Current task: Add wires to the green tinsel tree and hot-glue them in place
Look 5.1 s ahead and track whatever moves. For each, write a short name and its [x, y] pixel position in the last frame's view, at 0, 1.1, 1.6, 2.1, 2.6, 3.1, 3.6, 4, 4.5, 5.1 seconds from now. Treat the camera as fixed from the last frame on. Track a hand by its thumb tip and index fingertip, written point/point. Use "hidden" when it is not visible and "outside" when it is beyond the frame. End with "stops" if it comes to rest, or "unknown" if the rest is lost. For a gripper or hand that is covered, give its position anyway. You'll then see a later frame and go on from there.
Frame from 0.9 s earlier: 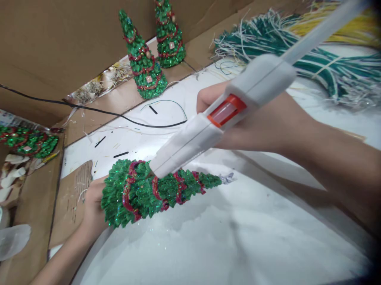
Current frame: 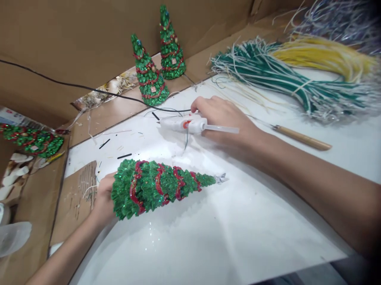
white hot glue gun: [183, 125] [182, 112] [184, 119] [186, 126] [189, 134] [181, 140] [181, 141] [181, 140] [182, 140] [193, 153]
left hand: [142, 189]/[118, 202] [118, 192]/[130, 183] [123, 192]/[132, 179] [119, 192]/[127, 170] [117, 193]/[124, 172] [116, 193]/[122, 171] [116, 192]/[123, 168] [119, 193]/[123, 166] [115, 193]/[121, 167] [114, 194]/[124, 174]

